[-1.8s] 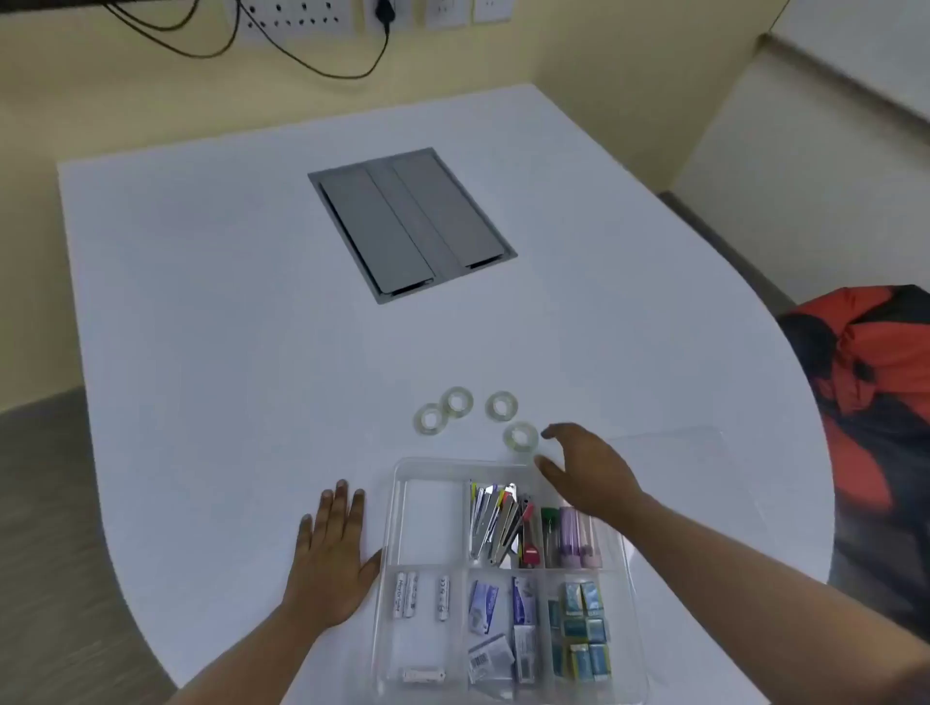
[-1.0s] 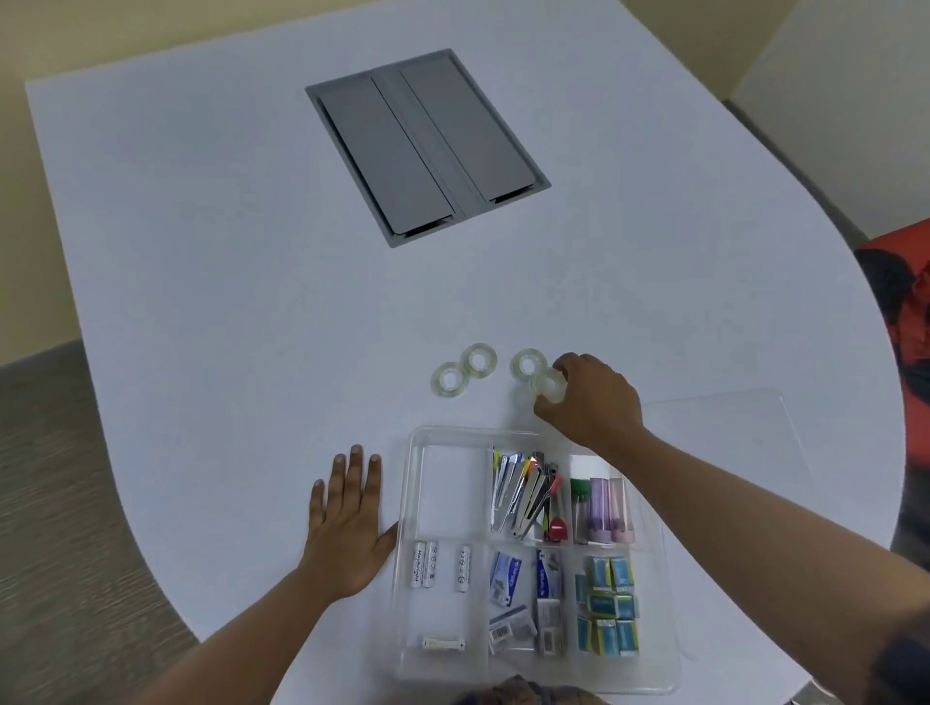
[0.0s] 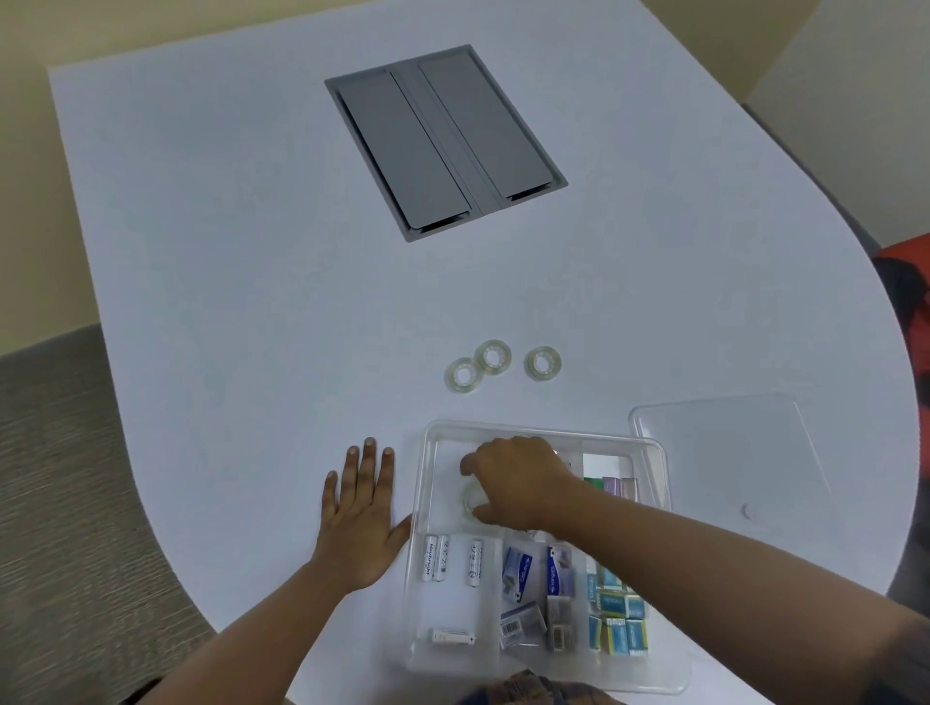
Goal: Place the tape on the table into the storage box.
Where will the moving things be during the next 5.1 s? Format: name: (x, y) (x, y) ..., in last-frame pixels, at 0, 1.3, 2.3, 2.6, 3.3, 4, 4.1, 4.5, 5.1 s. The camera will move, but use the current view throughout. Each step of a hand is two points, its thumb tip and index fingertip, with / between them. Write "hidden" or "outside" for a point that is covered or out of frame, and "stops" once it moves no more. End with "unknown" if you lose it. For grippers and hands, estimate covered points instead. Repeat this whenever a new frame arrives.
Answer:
clear tape roll: (542, 363) (497, 386) (449, 504) stops
clear tape roll: (464, 375) (464, 375) (464, 375) (464, 375) (469, 369) (459, 459) (463, 461) (457, 472) (451, 469)
left hand: (413, 511)/(379, 450) (414, 508)/(380, 451) (414, 510)/(381, 451) (396, 454)/(374, 420) (490, 389)/(457, 360) (472, 479)/(464, 453) (473, 485)/(468, 466) (438, 493)/(449, 477) (485, 382)/(475, 350)
right hand: (475, 501)/(471, 468) (496, 410)/(498, 387) (479, 503)/(469, 468) (525, 469)/(542, 412) stops

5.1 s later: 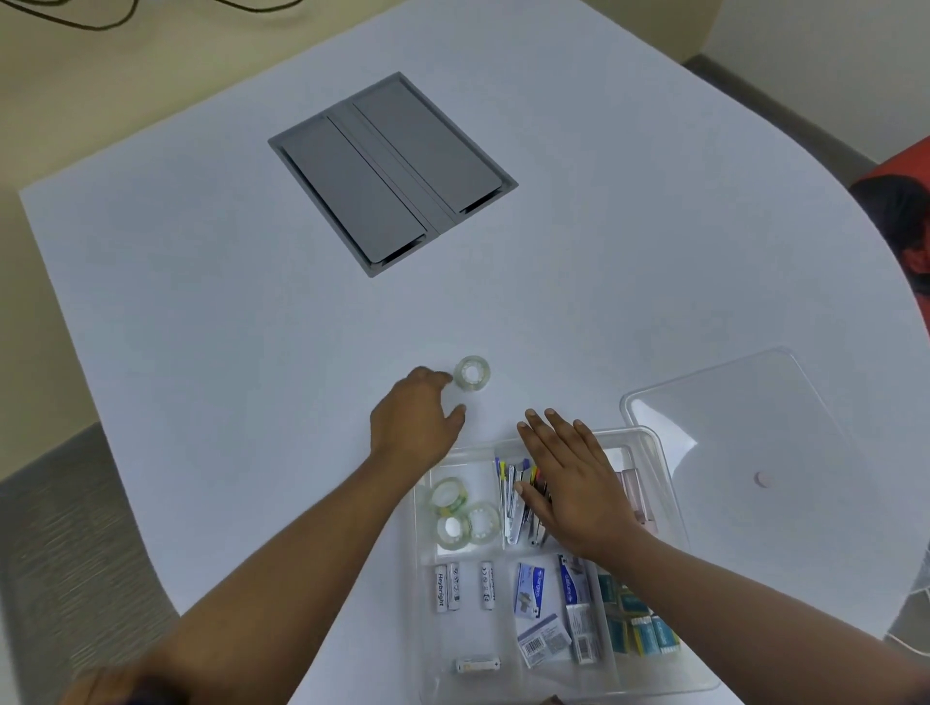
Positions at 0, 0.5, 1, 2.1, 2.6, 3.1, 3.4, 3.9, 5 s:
clear tape roll: (452, 529) (452, 529) (452, 529) (452, 529) (452, 529) (452, 529) (452, 529) (452, 529) (475, 523)
clear tape roll: (472, 374) (482, 372) (474, 414) (474, 484) (470, 483) (449, 487) (442, 488) (445, 480) (447, 481)
left hand: (460, 402)/(447, 372) (476, 389)/(484, 346) (485, 426)/(475, 398) (403, 478)/(377, 449) (401, 514)/(352, 474) stops
right hand: (520, 474)/(523, 421) (519, 474)/(524, 420) (519, 474)/(522, 422) (506, 505)/(497, 479) (478, 497)/(487, 492) (470, 493)/(453, 485) (475, 497)/(461, 500) (486, 484)/(465, 484) (491, 490)/(469, 477)

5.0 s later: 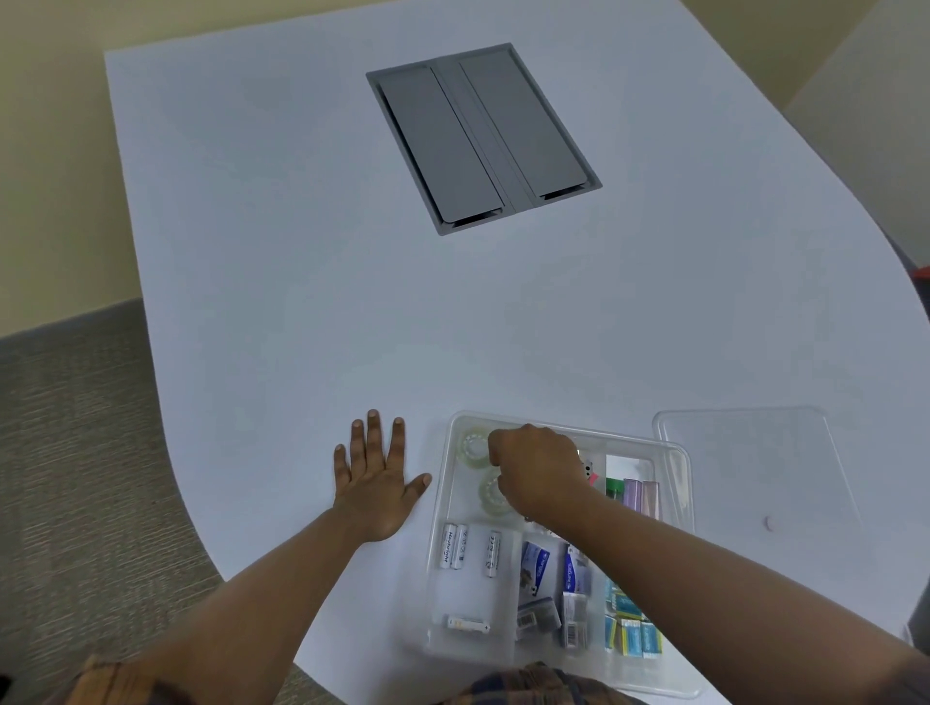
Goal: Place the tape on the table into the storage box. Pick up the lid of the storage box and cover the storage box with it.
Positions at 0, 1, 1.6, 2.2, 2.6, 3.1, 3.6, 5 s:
clear plastic lid: (769, 522) (769, 522) (769, 522) (780, 529) (816, 450) (731, 375) (664, 447) (566, 543)
left hand: (427, 473)/(391, 419) (427, 471)/(392, 418) (414, 447)/(405, 420) (627, 526)/(629, 478) (643, 503)/(646, 453) (584, 346)/(552, 256) (494, 374)/(469, 317) (469, 475)/(446, 421)
right hand: (520, 467)/(500, 450) (490, 482)/(498, 466) (716, 521)/(713, 505) (713, 648)/(711, 638) (875, 597)/(880, 576) outside outside (643, 479)/(645, 439)

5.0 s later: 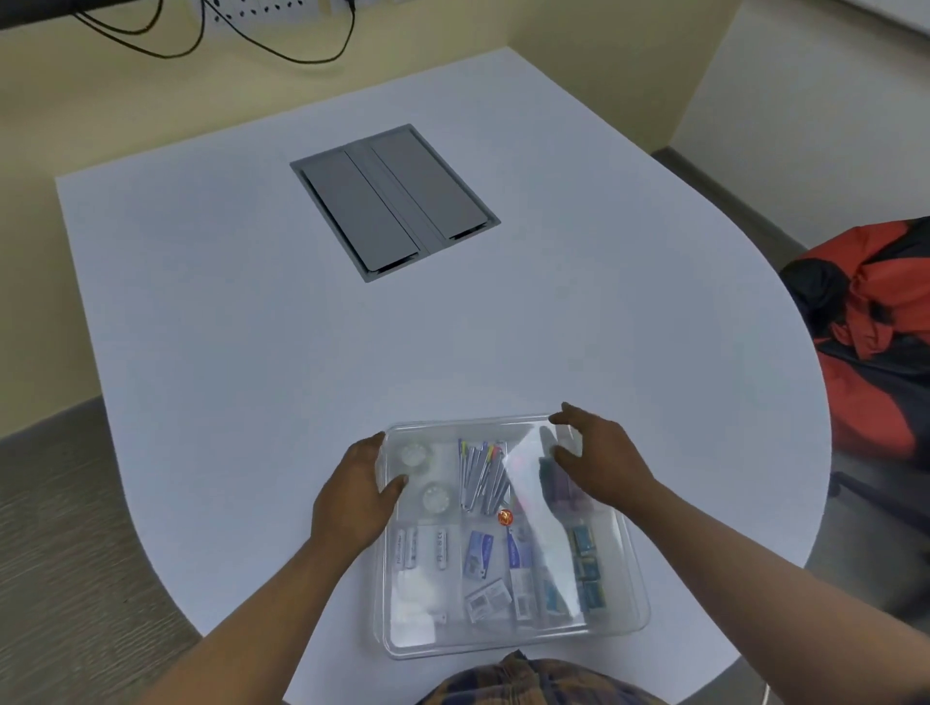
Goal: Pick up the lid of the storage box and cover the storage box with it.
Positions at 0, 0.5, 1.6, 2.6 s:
clear plastic lid: (506, 523) (498, 522) (489, 486) (487, 474)
clear compartment storage box: (506, 536) (506, 536) (490, 498) (489, 488)
left hand: (404, 473)/(379, 431) (453, 574)/(406, 444) (410, 598)/(409, 447) (422, 509)/(391, 384)
right hand: (554, 448)/(551, 415) (526, 539)/(551, 434) (568, 589)/(527, 451) (542, 491)/(563, 377)

